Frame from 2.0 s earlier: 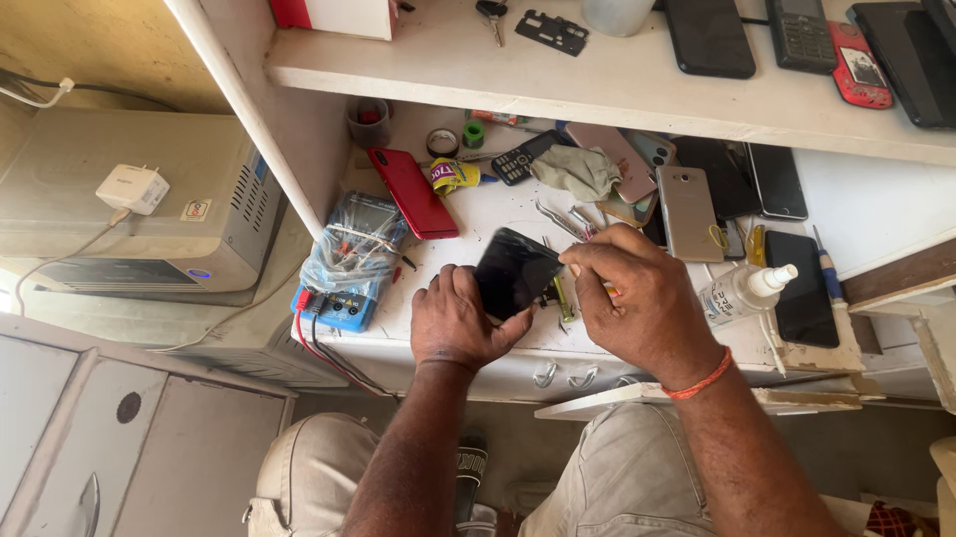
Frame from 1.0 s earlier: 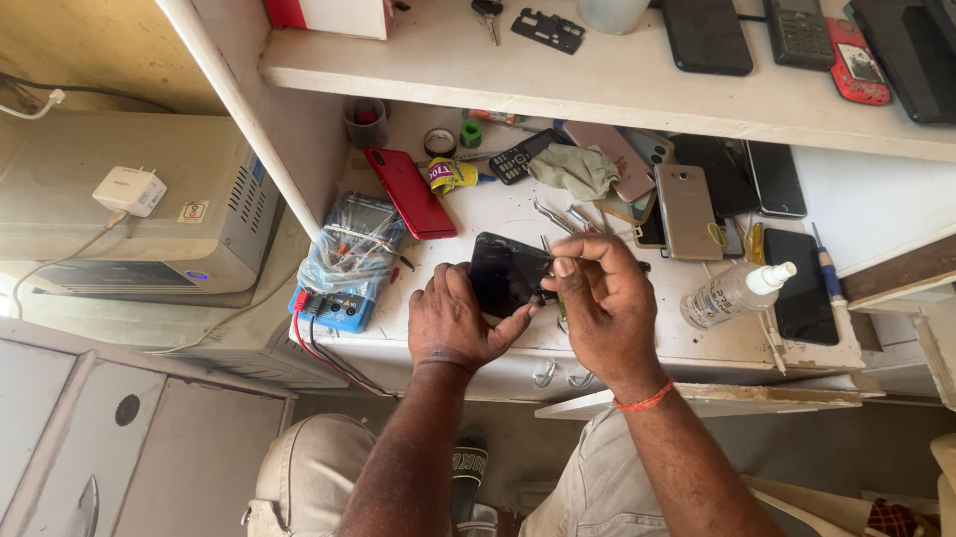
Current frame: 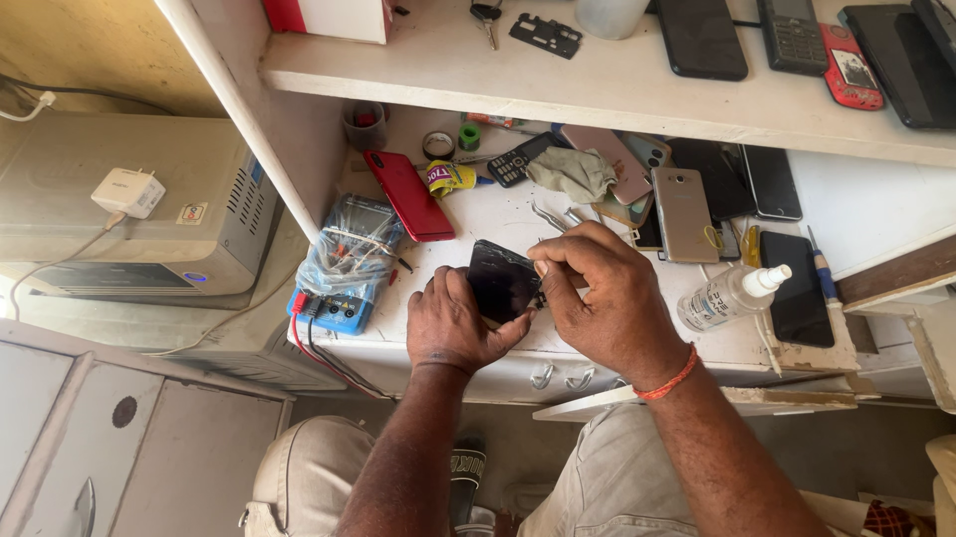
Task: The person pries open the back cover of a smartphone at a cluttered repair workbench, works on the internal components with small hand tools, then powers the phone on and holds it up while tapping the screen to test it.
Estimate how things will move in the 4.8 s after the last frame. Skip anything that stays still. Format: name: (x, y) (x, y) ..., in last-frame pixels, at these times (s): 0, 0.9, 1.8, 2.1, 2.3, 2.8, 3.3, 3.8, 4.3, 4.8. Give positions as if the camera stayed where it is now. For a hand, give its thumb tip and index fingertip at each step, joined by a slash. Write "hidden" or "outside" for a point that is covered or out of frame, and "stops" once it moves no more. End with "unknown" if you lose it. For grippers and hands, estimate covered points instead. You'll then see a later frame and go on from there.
black smartphone: (502, 282) (505, 279) (507, 275) (506, 272) (505, 272) (519, 265) (518, 265) (516, 261) stops
thin metal pry tool: (538, 268) (545, 257) (545, 276) (544, 268) (544, 255) (562, 241) (555, 249) (549, 249) (542, 271) (541, 274)
left hand: (528, 318)/(464, 288) (530, 315)/(467, 289) (530, 314)/(466, 289) (533, 317)/(464, 291) (526, 304)/(468, 291) (509, 296)/(480, 295) (508, 296)/(480, 285) (506, 295)/(476, 287) stops
right hand: (542, 264)/(533, 254) (562, 278)/(555, 265) (549, 284)/(555, 278) (545, 278)/(550, 270) (548, 263)/(551, 257) (564, 251)/(565, 242) (561, 259)/(562, 249) (554, 256)/(555, 249) (546, 278)/(547, 271) (545, 286)/(548, 277)

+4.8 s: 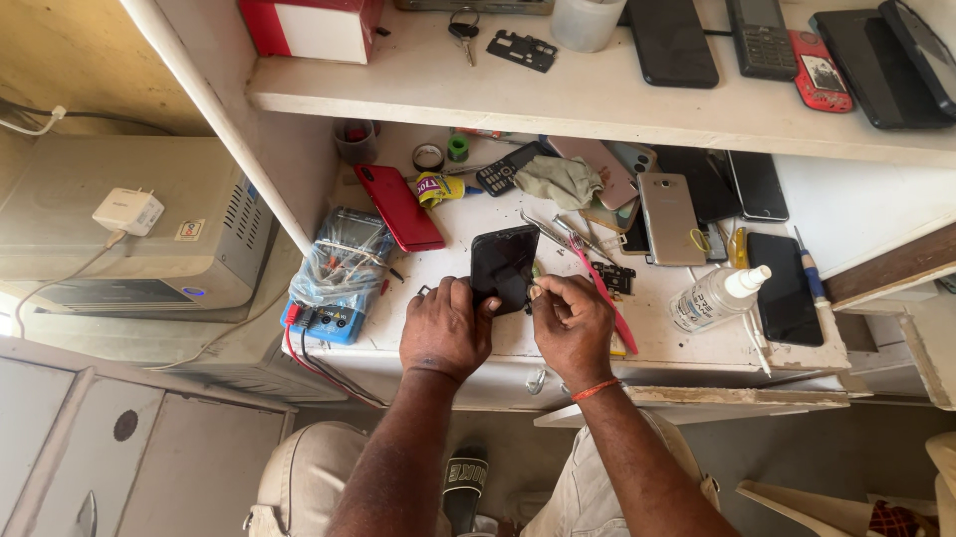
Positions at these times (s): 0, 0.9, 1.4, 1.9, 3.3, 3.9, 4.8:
black smartphone: (502, 272) (493, 271) (498, 259) (477, 282) (487, 297) (473, 284) (463, 290)
thin metal pry tool: (533, 280) (515, 281) (520, 259) (494, 267) (456, 254) (456, 257) (468, 288)
left hand: (492, 301)/(464, 300) (489, 305)/(464, 304) (499, 304)/(481, 283) (430, 245)/(484, 235) (438, 250)/(495, 252) (437, 250)/(495, 251) (435, 262)/(462, 275)
right hand: (538, 292)/(540, 283) (510, 286)/(514, 281) (516, 267)/(519, 261) (491, 275)/(488, 279) (467, 256)/(464, 250) (469, 260)/(464, 254) (481, 295)/(474, 289)

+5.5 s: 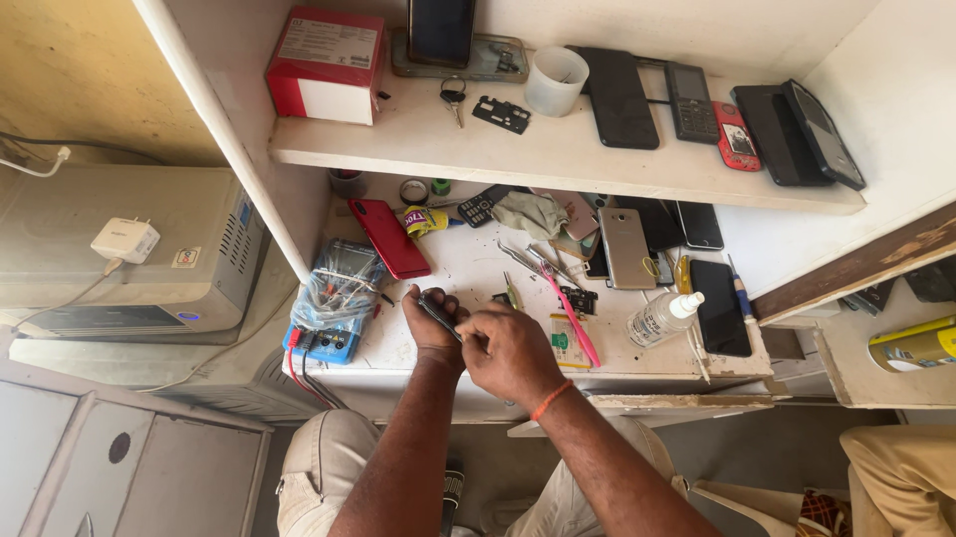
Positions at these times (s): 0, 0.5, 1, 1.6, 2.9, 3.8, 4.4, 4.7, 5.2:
black smartphone: (444, 322) (450, 328) (454, 331) (453, 333) (473, 307) (490, 320) stops
thin metal pry tool: (459, 330) (471, 343) (485, 356) (500, 370) (505, 281) (481, 285) (482, 286) (483, 289) (501, 304)
left hand: (413, 286)/(436, 303) (414, 287)/(438, 303) (409, 286)/(435, 302) (407, 284)/(431, 301) (447, 264)/(467, 276) (465, 277)/(479, 292) stops
right hand: (466, 336)/(463, 331) (481, 345)/(476, 343) (494, 361)/(489, 356) (509, 377)/(505, 373) (497, 306)/(493, 297) (491, 287)/(489, 283) (491, 287)/(490, 285) (492, 288)/(491, 292) (509, 308)/(508, 310)

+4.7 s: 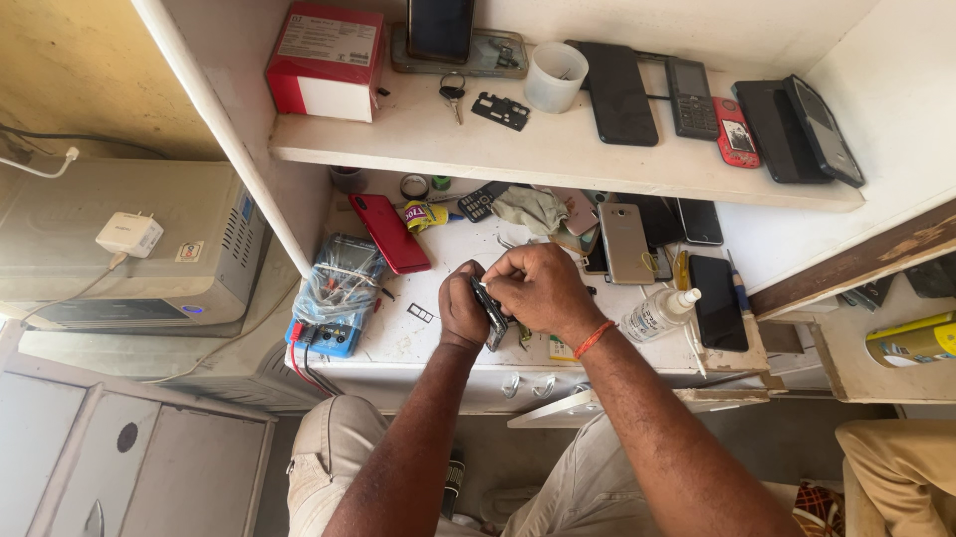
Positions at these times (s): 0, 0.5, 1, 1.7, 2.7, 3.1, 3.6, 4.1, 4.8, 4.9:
thin metal pry tool: (482, 283) (500, 299) (492, 289) (489, 283) (495, 293) (500, 297) (499, 298) (503, 311) (522, 317) (521, 313)
left hand: (463, 271)/(477, 289) (465, 269)/(481, 288) (462, 269)/(479, 287) (463, 272)/(477, 287) (460, 267)/(476, 288) (460, 268)/(476, 287) (459, 267)/(477, 287) (461, 267)/(477, 288) (485, 271)/(493, 285) (484, 270)/(491, 286)
right hand: (492, 283)/(490, 287) (508, 303)/(507, 305) (501, 288)/(499, 292) (497, 278)/(494, 285) (504, 300)/(505, 311) (513, 297)/(508, 301) (511, 303)/(511, 311) (513, 314)/(510, 320) (531, 319)/(530, 323) (529, 315)/(527, 321)

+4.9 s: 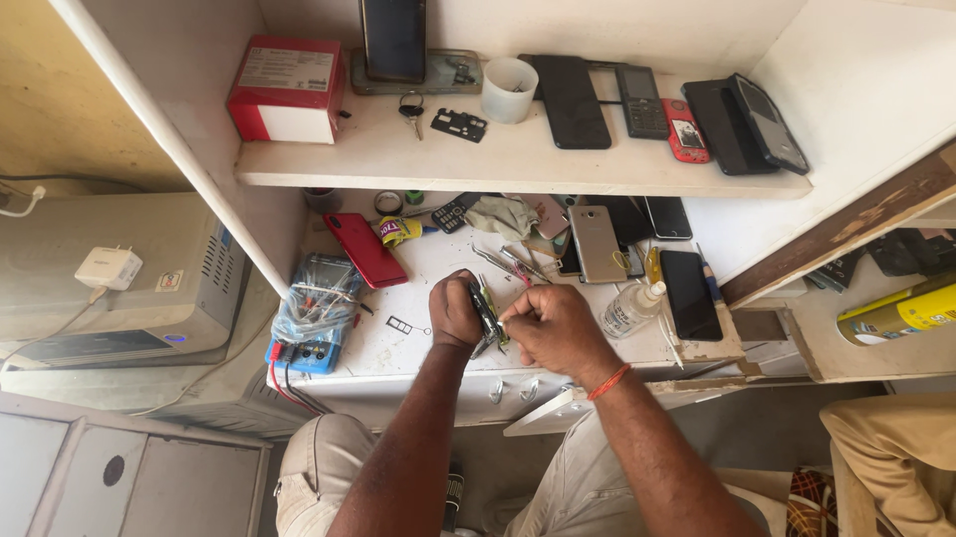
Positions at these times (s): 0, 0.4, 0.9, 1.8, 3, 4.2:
black smartphone: (484, 315) (484, 313) (474, 311) (476, 327) (461, 312) (475, 314)
thin metal pry tool: (500, 319) (501, 319) (522, 324) (484, 287) (475, 302) (493, 312)
left hand: (463, 280)/(472, 295) (465, 277)/(472, 287) (459, 275)/(464, 280) (462, 281)/(446, 282) (488, 334)/(450, 267) (499, 339)/(465, 267)
right hand: (507, 320)/(507, 326) (509, 323)/(508, 326) (530, 332)/(525, 326) (496, 288)/(495, 287) (484, 316)/(482, 308) (504, 316)/(501, 312)

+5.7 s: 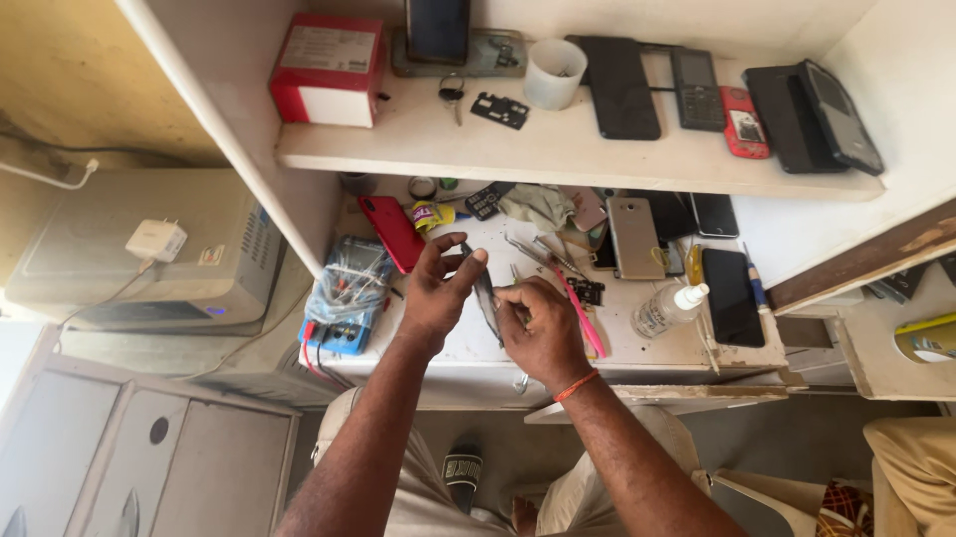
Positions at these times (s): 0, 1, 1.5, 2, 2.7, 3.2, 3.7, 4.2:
thin metal pry tool: (496, 294) (497, 342) (502, 343) (506, 341) (509, 334) (512, 332) (514, 333) (506, 322)
left hand: (482, 256)/(464, 238) (468, 250)/(473, 239) (473, 260)/(457, 229) (489, 299)/(460, 228) (486, 300)/(460, 233) (478, 308)/(450, 243) (470, 298)/(441, 252) (478, 293)/(448, 246)
right hand: (500, 302)/(500, 296) (506, 351)/(506, 347) (511, 354)/(509, 346) (514, 347)/(508, 337) (513, 342)/(512, 332) (522, 340)/(518, 333) (522, 341)/(520, 333) (507, 330)/(509, 322)

